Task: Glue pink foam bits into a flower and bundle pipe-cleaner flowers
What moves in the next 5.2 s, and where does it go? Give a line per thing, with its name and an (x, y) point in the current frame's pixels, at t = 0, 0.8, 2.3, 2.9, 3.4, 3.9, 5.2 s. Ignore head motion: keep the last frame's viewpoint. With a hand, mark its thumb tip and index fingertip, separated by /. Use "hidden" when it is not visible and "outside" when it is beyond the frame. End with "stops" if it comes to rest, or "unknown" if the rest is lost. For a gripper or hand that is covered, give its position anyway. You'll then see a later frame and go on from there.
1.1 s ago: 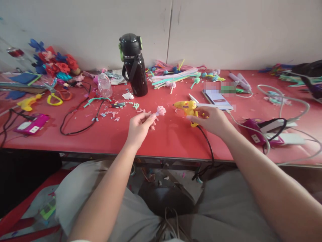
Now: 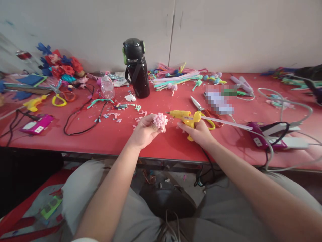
pink foam flower on a stem: (160, 121) (158, 109) (159, 114) (161, 116) (161, 116) (161, 116) (139, 108)
yellow hot glue gun: (187, 118) (187, 119) (183, 122) (183, 123) (183, 123) (185, 122) (189, 110)
left hand: (166, 126)/(158, 127) (153, 110)/(153, 119) (158, 118)/(158, 125) (159, 119)/(160, 127) (159, 119)/(159, 128) (160, 119)/(160, 128) (134, 112)/(132, 123)
right hand: (178, 123)/(182, 126) (178, 122)/(179, 124) (175, 126)/(179, 132) (175, 126)/(179, 132) (176, 127)/(180, 132) (176, 125)/(179, 130) (155, 123)/(157, 123)

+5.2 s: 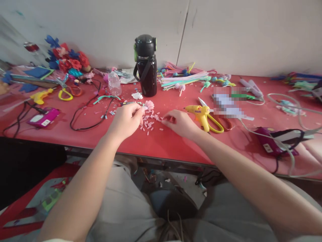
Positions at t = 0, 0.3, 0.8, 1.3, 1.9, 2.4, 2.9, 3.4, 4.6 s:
pink foam flower on a stem: (149, 106) (151, 107) (170, 108) (185, 114) (185, 115) (186, 119) (184, 121) (185, 123) (181, 121)
small pink foam bit: hidden (155, 117) (176, 122) (185, 120) (185, 125) (189, 122) (188, 123) (188, 124) hidden
left hand: (144, 110)/(141, 120) (145, 111)/(142, 122) (168, 112)/(167, 121) (186, 119)/(182, 130) (184, 119)/(181, 132) (181, 124)/(182, 131) (181, 125)/(181, 134) (183, 126)/(181, 136) (179, 125)/(177, 133)
right hand: (163, 122)/(164, 122) (156, 118)/(157, 121) (178, 119)/(176, 122) (186, 120)/(186, 128) (186, 124)/(184, 129) (191, 122)/(192, 126) (190, 123)/(190, 127) (189, 123)/(192, 127) (194, 125)/(197, 129)

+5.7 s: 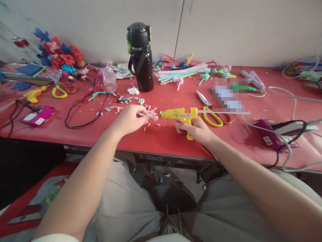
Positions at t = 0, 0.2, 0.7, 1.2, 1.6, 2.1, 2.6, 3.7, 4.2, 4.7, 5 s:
pink foam flower on a stem: (153, 116) (153, 118) (154, 119) (153, 118) (151, 116) (143, 109) (139, 108) (162, 116) (168, 121) stops
yellow hot glue gun: (181, 116) (180, 117) (179, 117) (179, 117) (191, 110) (194, 105) stops
small pink foam bit: hidden hidden hidden hidden hidden hidden (154, 113) (182, 122) (180, 127) (181, 128) (181, 129)
left hand: (152, 116)/(147, 121) (152, 116)/(146, 123) (152, 117)/(147, 123) (151, 117)/(147, 123) (149, 115)/(143, 120) (140, 108)/(137, 113) (137, 106)/(133, 114) (159, 113)/(155, 118) (166, 118)/(161, 123) stops
right hand: (175, 124)/(180, 131) (174, 125)/(180, 132) (174, 125)/(182, 132) (173, 125)/(181, 130) (184, 117)/(186, 117) (193, 123)/(213, 124) (156, 114)/(156, 115) (181, 124)/(181, 124) (179, 127)/(181, 130) (179, 128)/(176, 123) (180, 128)/(175, 127)

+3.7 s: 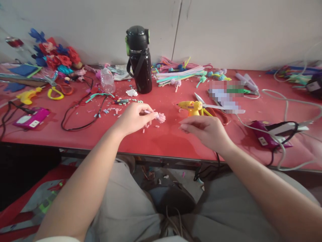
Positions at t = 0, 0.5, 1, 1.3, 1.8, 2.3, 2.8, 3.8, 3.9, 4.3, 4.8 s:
pink foam flower on a stem: (161, 118) (167, 123) (167, 125) (167, 125) (168, 125) (169, 126) (170, 127) (172, 130) stops
small pink foam bit: (180, 124) (179, 129) (180, 130) (180, 131) (181, 130) (181, 127) (178, 126) stops
left hand: (158, 115)/(154, 120) (165, 120)/(160, 125) (165, 121)/(160, 126) (165, 121)/(159, 126) (166, 121)/(160, 127) (167, 122)/(161, 127) (168, 123)/(163, 128) (171, 125)/(167, 131) stops
right hand: (180, 126)/(180, 126) (178, 129)/(180, 131) (177, 130)/(175, 125) (179, 130)/(173, 129) (178, 130)/(174, 127) (180, 127)/(177, 123) (178, 126)/(183, 132) (174, 127)/(175, 134) unknown

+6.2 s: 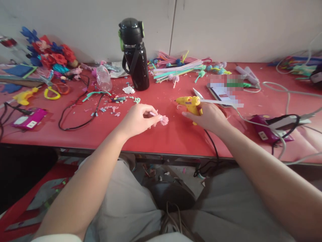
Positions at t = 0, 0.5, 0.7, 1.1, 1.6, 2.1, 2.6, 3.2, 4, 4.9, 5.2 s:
pink foam flower on a stem: (164, 120) (154, 117) (155, 117) (156, 118) (156, 118) (153, 116) (146, 112) (143, 108) (134, 103) (138, 104) (142, 105)
yellow hot glue gun: (190, 104) (184, 116) (182, 117) (181, 118) (181, 118) (181, 117) (191, 107) stops
left hand: (163, 117)/(159, 123) (153, 115)/(151, 119) (151, 115)/(150, 120) (153, 115)/(151, 119) (153, 114)/(151, 119) (149, 113)/(146, 119) (144, 110)/(142, 115) (138, 106)/(137, 111) (129, 100)/(128, 105) (132, 101)/(131, 106) (137, 103)/(137, 109)
right hand: (184, 114)/(196, 114) (176, 123)/(179, 129) (174, 124)/(179, 131) (174, 125)/(181, 131) (175, 125)/(182, 130) (176, 125)/(181, 129) (183, 116)/(191, 116) (168, 126)/(168, 127) (144, 112)/(139, 111) (153, 113)/(148, 112) (157, 115)/(155, 118)

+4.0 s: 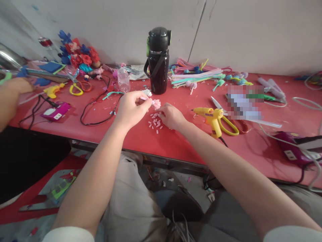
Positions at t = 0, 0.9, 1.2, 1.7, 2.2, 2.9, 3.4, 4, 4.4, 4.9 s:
pink foam flower on a stem: (156, 104) (159, 106) (162, 107) (188, 133) (195, 136) (195, 144) (193, 136) (194, 129) (193, 129) (194, 127)
small pink foam bit: hidden (166, 113) (172, 117) (198, 126) (195, 125) (197, 129) (201, 128) (198, 126) (196, 126) (198, 125)
left hand: (151, 101)/(149, 106) (154, 102)/(152, 108) (158, 105)/(157, 111) (187, 128)/(185, 134) (194, 132)/(192, 137) (194, 134)/(188, 141) (191, 129)/(187, 133) (191, 126)/(188, 130) (191, 125)/(188, 129) (190, 123)/(187, 128)
right hand: (160, 114)/(155, 112) (169, 116)/(164, 115) (174, 119)/(171, 121) (198, 126)/(198, 129) (196, 123)/(195, 132) (198, 131)/(197, 136) (202, 127)/(204, 133) (199, 123)/(198, 130) (197, 124)/(195, 131) (198, 125)/(201, 133)

